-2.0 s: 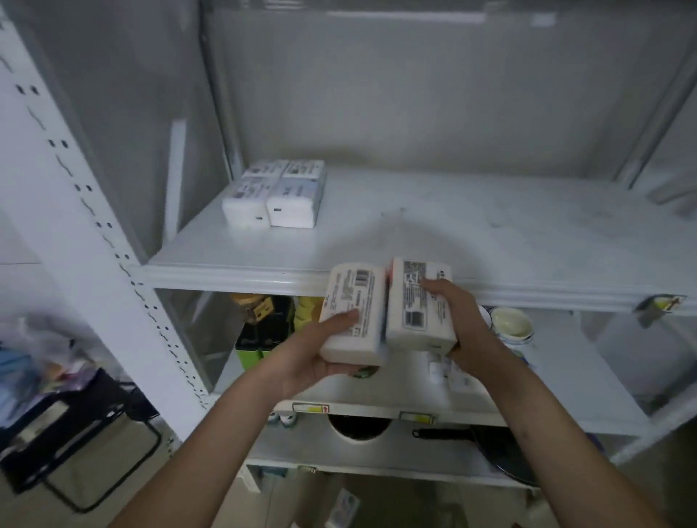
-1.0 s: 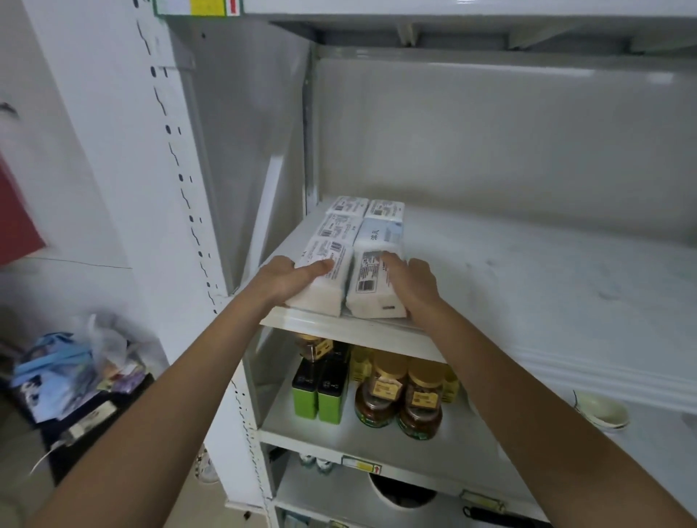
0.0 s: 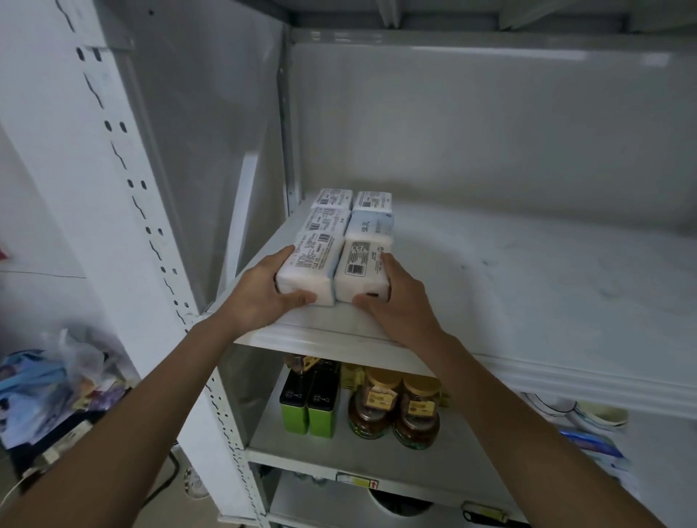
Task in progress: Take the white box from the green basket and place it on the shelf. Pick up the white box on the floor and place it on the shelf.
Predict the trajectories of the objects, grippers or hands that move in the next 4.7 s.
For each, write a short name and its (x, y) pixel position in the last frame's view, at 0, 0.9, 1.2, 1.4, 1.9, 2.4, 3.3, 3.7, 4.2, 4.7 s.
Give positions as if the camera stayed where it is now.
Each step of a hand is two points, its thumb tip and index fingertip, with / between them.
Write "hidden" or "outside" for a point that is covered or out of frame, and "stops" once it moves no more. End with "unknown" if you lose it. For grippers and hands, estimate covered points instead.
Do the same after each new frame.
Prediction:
left hand: (314, 299)/(294, 247) (297, 416)/(288, 373) outside/(268, 523) outside outside outside outside outside outside outside
right hand: (354, 297)/(380, 254) (363, 439)/(389, 382) outside outside outside outside outside outside outside outside

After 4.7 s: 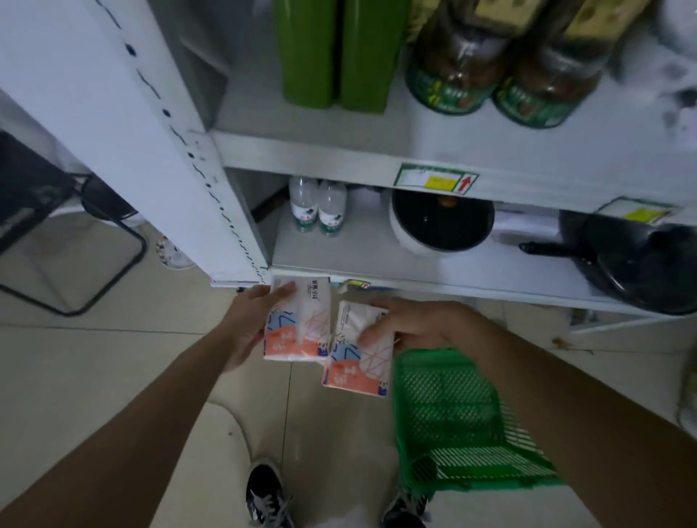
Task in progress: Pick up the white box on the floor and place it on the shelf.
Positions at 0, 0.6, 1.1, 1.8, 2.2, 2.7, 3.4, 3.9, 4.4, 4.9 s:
orange and white tissue pack: (360, 348) outside hidden hidden hidden hidden hidden hidden hidden hidden

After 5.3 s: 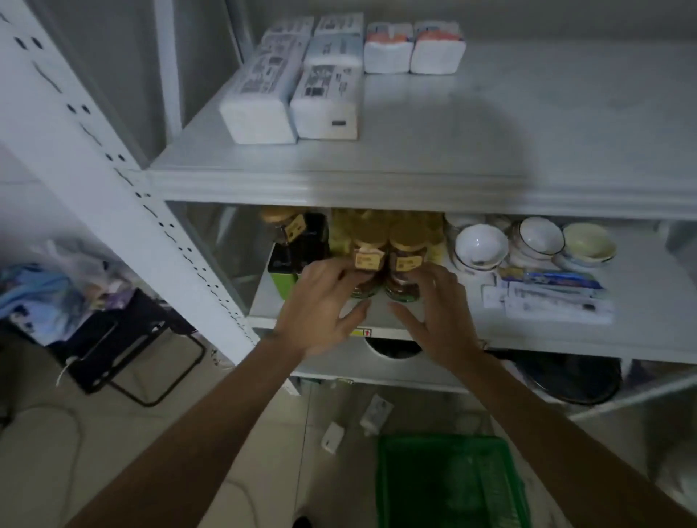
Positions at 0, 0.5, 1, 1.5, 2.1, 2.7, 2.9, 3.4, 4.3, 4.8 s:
pale blue and white tissue pack: (332, 438) (332, 438) (332, 438) (332, 438) (332, 438) (321, 446) (312, 447) (306, 432) (246, 379) (206, 310)
white barcode tissue pack with torn end: (376, 414) (376, 414) (376, 414) (376, 414) (376, 414) (368, 429) (359, 435) (342, 435) (321, 364) (339, 286)
left hand: (363, 299)/(358, 279) (316, 420)/(309, 406) (326, 447)/(319, 446) (320, 434)/(320, 445) (322, 437)/(337, 459) (319, 451)/(323, 454) (308, 455)/(310, 455) (299, 439)/(303, 432) (257, 367)/(268, 362) (234, 282)/(255, 280)
right hand: (393, 302)/(408, 277) (362, 419)/(386, 401) (360, 448)/(376, 439) (355, 433)/(362, 425) (369, 417)/(382, 432) (355, 434)/(368, 444) (348, 443)/(359, 450) (332, 451)/(337, 445) (303, 388)/(310, 382) (314, 317)/(327, 301)

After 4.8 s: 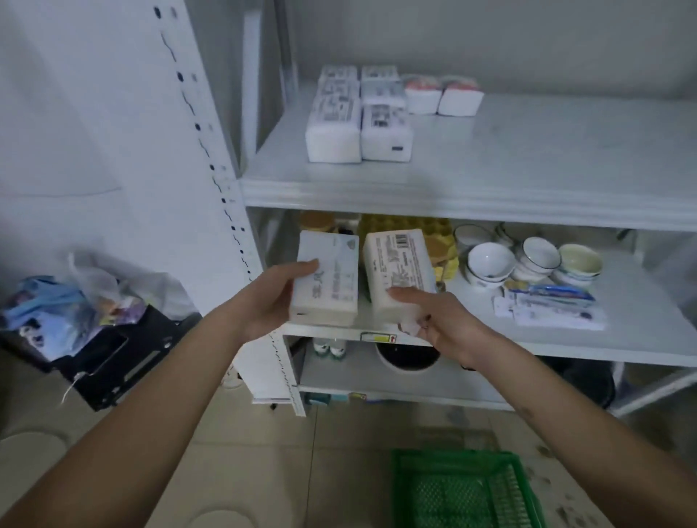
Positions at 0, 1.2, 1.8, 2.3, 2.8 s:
pale blue and white tissue pack: (326, 277) (482, 136) (473, 120) (448, 104) (439, 92)
white barcode tissue pack with torn end: (400, 274) (532, 134) (513, 136) (482, 115) (472, 106)
left hand: (319, 266)/(330, 268) (458, 114)/(458, 134) (455, 159)/(465, 125) (429, 127)/(446, 106) (422, 117)/(435, 98)
right hand: (390, 295)/(388, 288) (528, 120)/(522, 141) (505, 165)/(527, 121) (480, 143)/(497, 108) (469, 133)/(487, 98)

